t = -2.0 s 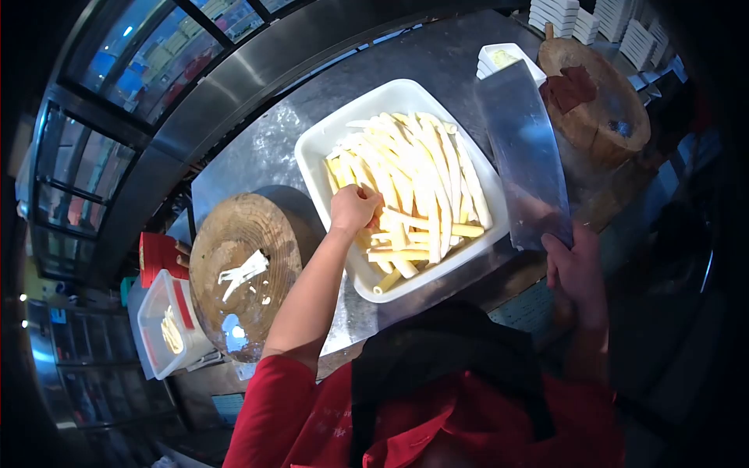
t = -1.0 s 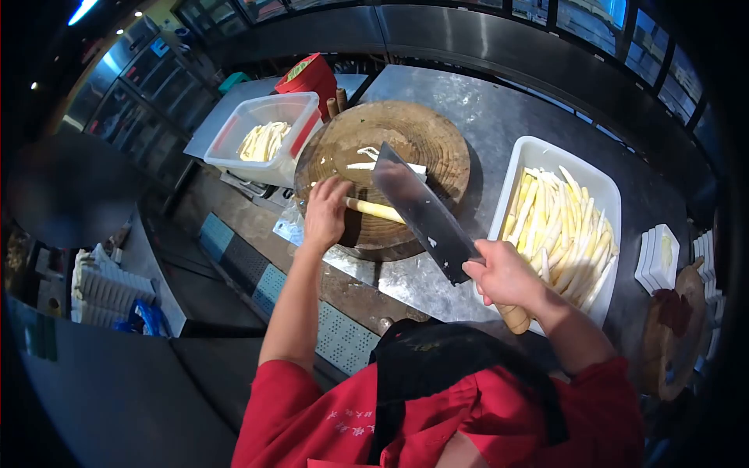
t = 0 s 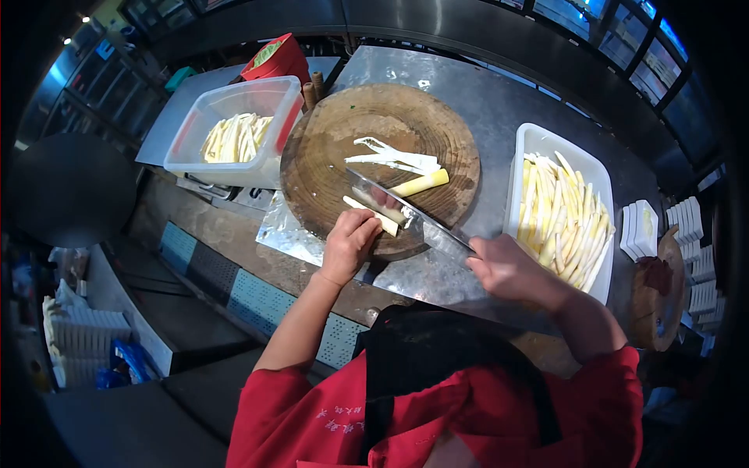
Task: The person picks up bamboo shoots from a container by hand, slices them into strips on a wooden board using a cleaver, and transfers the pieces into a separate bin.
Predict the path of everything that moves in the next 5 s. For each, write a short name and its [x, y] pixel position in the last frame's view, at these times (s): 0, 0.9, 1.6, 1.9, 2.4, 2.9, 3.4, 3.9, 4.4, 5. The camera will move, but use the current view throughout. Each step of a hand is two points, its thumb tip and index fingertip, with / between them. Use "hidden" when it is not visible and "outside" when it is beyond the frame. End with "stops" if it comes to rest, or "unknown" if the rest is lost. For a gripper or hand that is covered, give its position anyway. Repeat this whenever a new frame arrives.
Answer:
steel cleaver with wooden handle: [421, 218] [435, 215] [444, 183] [486, 174] [418, 215] [421, 208] [400, 206] [393, 206] [395, 230] [646, 281]
thick yellow bamboo shoot: [371, 215] [366, 223] [376, 207] [395, 169] [363, 198] [379, 208] [376, 214] [372, 221] [380, 202] [394, 152]
left hand: [379, 231]/[379, 220] [377, 237]/[377, 228] [386, 219]/[388, 212] [401, 183]/[401, 174] [362, 204]/[365, 189] [378, 216]/[377, 206] [375, 226]/[372, 216] [374, 230]/[371, 223] [377, 231]/[373, 225] [473, 168]/[469, 165]
right hand: [467, 263]/[477, 258] [482, 265]/[493, 260] [488, 235]/[494, 233] [518, 238]/[530, 245] [457, 243]/[466, 244] [484, 251]/[490, 241] [460, 241]/[462, 238] [445, 239]/[456, 237] [469, 271]/[467, 263] [626, 329]/[623, 333]

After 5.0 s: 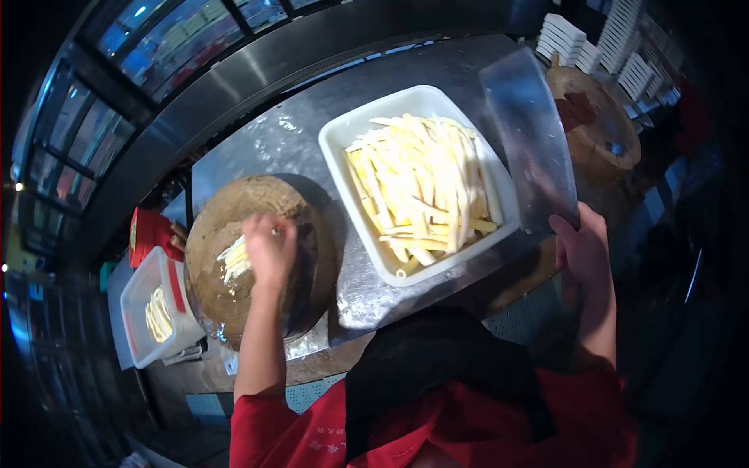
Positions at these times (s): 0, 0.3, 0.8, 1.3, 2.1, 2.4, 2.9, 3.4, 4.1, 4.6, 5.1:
steel cleaver with wooden handle: [535, 152] [572, 183] [460, 156] [261, 290] [261, 297] [251, 306] [260, 314] [299, 232] [285, 289] [187, 317] [480, 217]
thick yellow bamboo shoot: [243, 252] [246, 249] [246, 249] [246, 249] [246, 249] [246, 249] [246, 249] [246, 249] [252, 248] [148, 278] hidden
white bamboo shoot strips: [235, 262] [235, 262] [235, 262] [235, 262] [235, 262] [235, 262] [235, 262] [235, 262] [243, 247] [146, 274] hidden
pale bamboo shoot: hidden [409, 217] [300, 235] [262, 303] [263, 312] [264, 311] [266, 317] [266, 295] [240, 264] [142, 288] hidden
left hand: [286, 224]/[280, 225] [426, 207]/[413, 208] [296, 254]/[292, 229] [259, 312]/[251, 307] [266, 320]/[253, 316] [266, 319]/[255, 315] [271, 324]/[262, 324] [273, 300]/[244, 273] [262, 260]/[239, 242] [150, 291]/[136, 288] [367, 174]/[365, 157]
right hand: [553, 218]/[553, 224] [578, 239]/[574, 244] [495, 213]/[498, 215] [314, 284]/[323, 275] [311, 287]/[317, 279] [299, 304]/[304, 291] [311, 312]/[317, 303] [345, 263]/[350, 262] [309, 314]/[313, 314] [220, 343]/[225, 342] [487, 279]/[483, 277]

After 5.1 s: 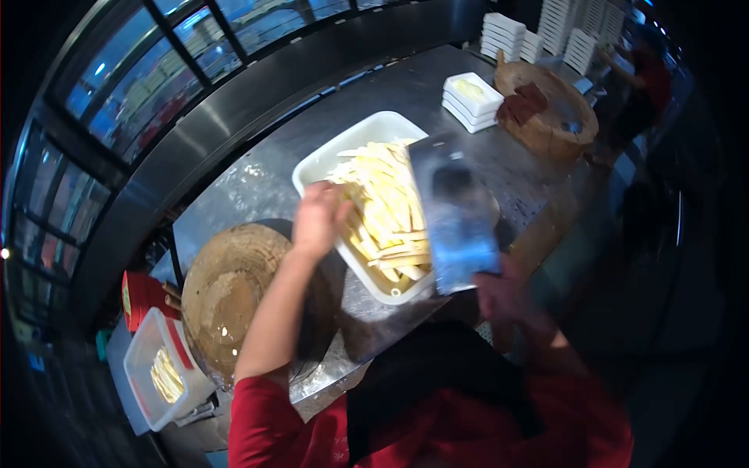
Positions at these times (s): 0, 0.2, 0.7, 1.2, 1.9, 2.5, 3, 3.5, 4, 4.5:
steel cleaver with wooden handle: [456, 222] [546, 224] [535, 203] [412, 204] [289, 318] [276, 341] [271, 343] [266, 344] [280, 244] [291, 313]
curved slender bamboo shoot: hidden hidden [370, 220] [273, 247] [270, 336] [271, 349] [272, 353] [278, 357] [258, 302] [283, 353]
left hand: [345, 205]/[341, 189] [429, 206]/[452, 190] [373, 233]/[379, 221] [268, 275]/[263, 261] [262, 353]/[253, 344] [272, 359]/[264, 358] [277, 363]/[268, 362] [279, 364]/[270, 366] [257, 294]/[250, 289] [279, 365]/[274, 352]
right hand: [476, 277]/[472, 276] [544, 274]/[539, 275] [542, 246]/[542, 253] [457, 250]/[454, 251] [333, 318]/[343, 311] [322, 322]/[326, 309] [318, 323]/[323, 313] [299, 326]/[307, 319] [349, 260]/[363, 257] [342, 314]/[355, 302]

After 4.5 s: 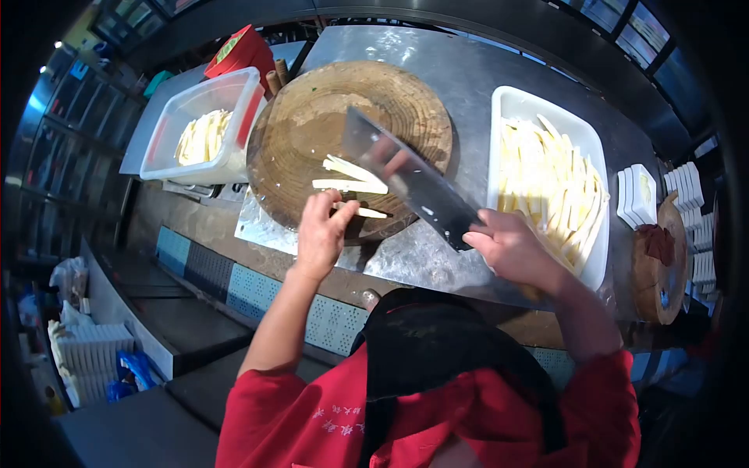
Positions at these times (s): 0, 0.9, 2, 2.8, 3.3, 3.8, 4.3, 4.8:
steel cleaver with wooden handle: [421, 187] [369, 208] [638, 260] [403, 187] [388, 185] [365, 173] [359, 191] [426, 136]
curved slender bamboo shoot: [355, 209] [347, 210] [367, 145] stops
long pointed bamboo shoot: hidden hidden [533, 220] [353, 190] [351, 186] [350, 194] [346, 197] [362, 181]
left hand: [343, 217]/[355, 202] [345, 218]/[344, 214] [525, 224]/[535, 221] [364, 206]/[362, 194] [368, 202]/[363, 192] [366, 210]/[362, 202] [366, 211]/[361, 205] [371, 193]/[365, 184]
right hand: [469, 234]/[483, 236] [430, 229]/[442, 221] [617, 316]/[617, 317] [466, 223]/[476, 221] [463, 229]/[465, 224] [428, 207]/[436, 203] [426, 229]/[428, 220] [485, 197]/[498, 199]

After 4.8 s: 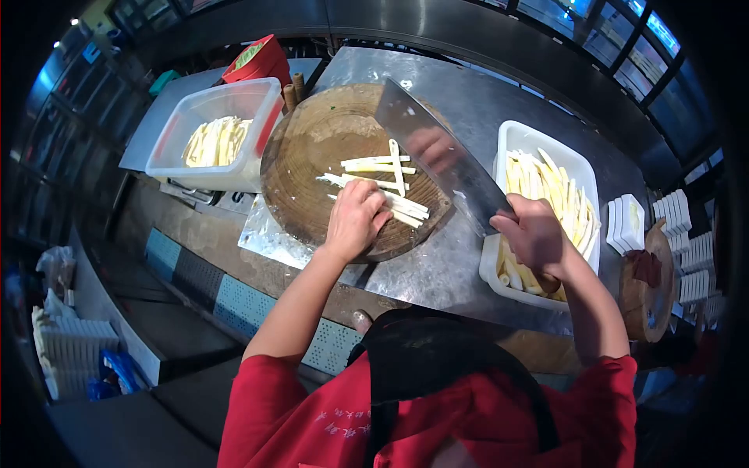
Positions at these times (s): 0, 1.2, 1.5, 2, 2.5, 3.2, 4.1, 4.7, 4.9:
steel cleaver with wooden handle: [448, 164] [420, 218] [480, 236] [399, 230] [360, 192] [608, 314] [416, 207] [372, 196] [409, 207]
long pointed bamboo shoot: [380, 201] [384, 197] [387, 194] [377, 175] hidden hidden hidden hidden hidden
short pale bamboo shoot: hidden hidden hidden hidden hidden [521, 179] [364, 201] [364, 203] [360, 209]
left hand: [388, 213]/[383, 204] [359, 220]/[361, 211] [394, 170]/[393, 144] [394, 185]/[390, 158] [236, 81]/[230, 68] [520, 188]/[527, 190] [375, 213]/[375, 205] [375, 218]/[372, 210] [373, 224]/[371, 217]
right hand: [497, 222]/[507, 224] [457, 263]/[467, 257] [485, 280]/[482, 282] [403, 271]/[402, 272] [383, 250]/[390, 257] [583, 356]/[581, 356] [476, 244]/[480, 241] [439, 238]/[437, 229] [471, 250]/[473, 243]

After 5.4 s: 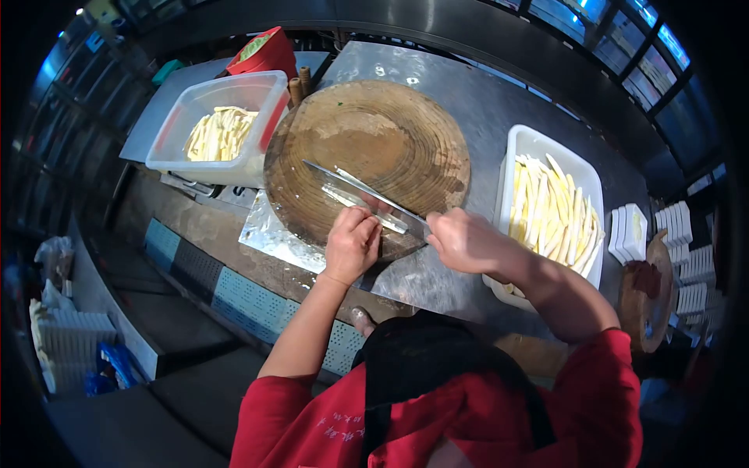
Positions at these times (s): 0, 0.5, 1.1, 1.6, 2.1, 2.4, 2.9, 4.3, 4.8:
steel cleaver with wooden handle: [377, 201] [544, 251] [614, 280] [498, 205] [424, 216] [375, 200] [407, 223] [579, 184] [636, 273]
short pale bamboo shoot: [364, 208] [384, 170] stops
tapered pale bamboo shoot: hidden hidden [518, 202] [391, 214] [383, 217] [381, 217] [378, 223] [393, 169] [393, 150]
left hand: [378, 227]/[376, 222] [403, 176]/[399, 171] [536, 215]/[522, 203] [382, 219]/[394, 204] [374, 222]/[373, 211] [374, 224]/[373, 214] [372, 230]/[370, 224] [404, 183]/[387, 179] [517, 273]/[523, 270]
right hand: [441, 238]/[442, 234] [560, 314]/[562, 315] [600, 329]/[597, 334] [528, 261]/[531, 266] [490, 256]/[496, 252] [443, 239]/[445, 234] [471, 256]/[477, 251] [589, 257]/[591, 260] [618, 328]/[614, 334]

